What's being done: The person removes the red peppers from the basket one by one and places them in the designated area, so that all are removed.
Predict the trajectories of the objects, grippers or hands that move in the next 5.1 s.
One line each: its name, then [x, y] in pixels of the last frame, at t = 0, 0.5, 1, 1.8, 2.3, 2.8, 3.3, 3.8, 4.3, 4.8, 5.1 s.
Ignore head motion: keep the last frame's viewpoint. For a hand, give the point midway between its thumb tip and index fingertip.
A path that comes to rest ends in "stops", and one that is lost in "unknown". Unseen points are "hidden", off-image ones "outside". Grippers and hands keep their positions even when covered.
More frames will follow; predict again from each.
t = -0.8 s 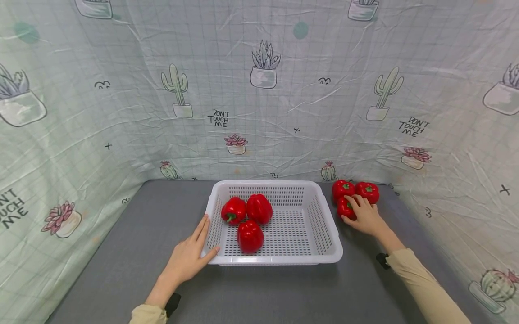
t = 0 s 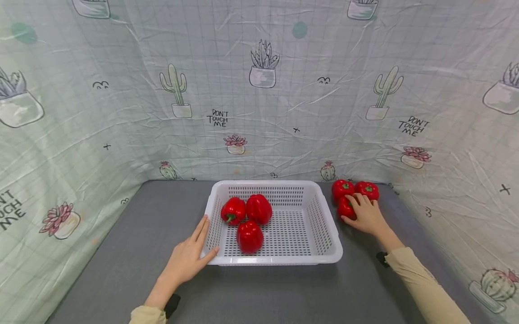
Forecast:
right hand: [345, 208] [344, 210] [344, 209] [333, 200] [315, 188] [287, 182] [263, 191] [257, 202] [254, 212] [260, 218] [263, 214]

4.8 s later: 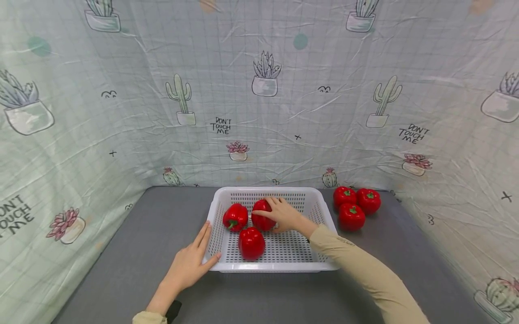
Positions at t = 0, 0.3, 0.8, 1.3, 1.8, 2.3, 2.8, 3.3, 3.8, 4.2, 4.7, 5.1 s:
red bell pepper: [264, 215] [265, 215] [267, 215] [270, 213] [271, 209] [270, 205] [277, 204] [289, 204] [310, 208] [324, 208] [343, 212] [357, 211]
right hand: [262, 224] [264, 220] [265, 219] [266, 218] [267, 215] [265, 214] [272, 211] [286, 211] [305, 211] [319, 211] [338, 216] [355, 212]

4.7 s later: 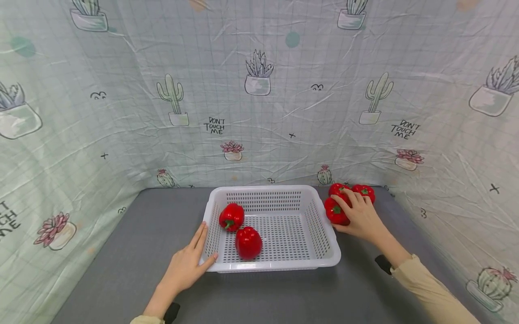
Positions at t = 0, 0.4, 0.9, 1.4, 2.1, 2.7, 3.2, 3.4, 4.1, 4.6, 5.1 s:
red bell pepper: [338, 209] [352, 207] [373, 204] [384, 206] [375, 210] [370, 212] stops
right hand: [333, 213] [350, 209] [369, 202] [380, 207] [372, 210] [367, 213] [368, 216] [369, 216] [368, 214] [368, 214] [359, 206]

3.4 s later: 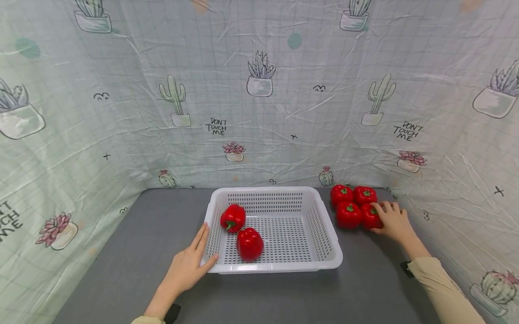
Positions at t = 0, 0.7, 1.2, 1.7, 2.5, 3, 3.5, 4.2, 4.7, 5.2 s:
right hand: [371, 218] [371, 216] [370, 216] [361, 207] [327, 203] [309, 204] [283, 209] [252, 224] [242, 235] [242, 246]

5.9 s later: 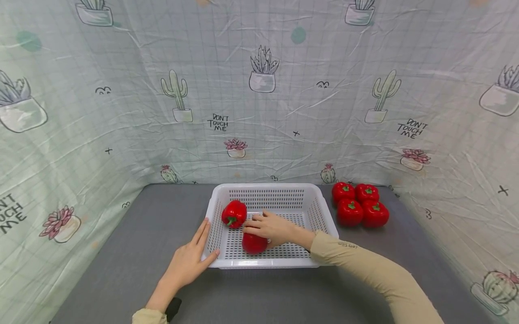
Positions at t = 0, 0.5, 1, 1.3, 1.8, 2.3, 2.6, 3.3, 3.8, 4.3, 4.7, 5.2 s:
red bell pepper: [255, 239] [259, 237] [261, 236] [261, 234] [265, 230] [269, 225] [275, 220] [290, 213] [300, 214] [310, 214] [322, 217] [336, 217]
right hand: [252, 243] [255, 242] [257, 240] [257, 240] [258, 240] [262, 233] [267, 228] [287, 218] [298, 220] [306, 217] [317, 219] [334, 220]

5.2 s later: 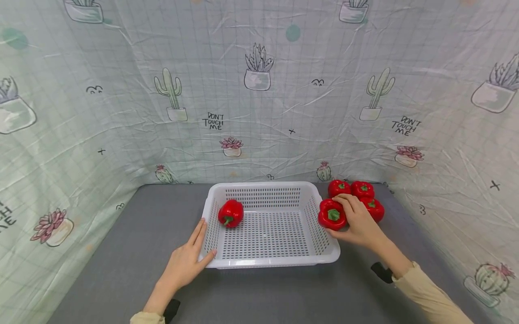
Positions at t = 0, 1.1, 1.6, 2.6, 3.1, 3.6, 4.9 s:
red bell pepper: [332, 215] [350, 225] [351, 228] [352, 230] stops
right hand: [330, 218] [346, 226] [348, 230] [347, 233] [348, 233] [350, 234] [331, 223]

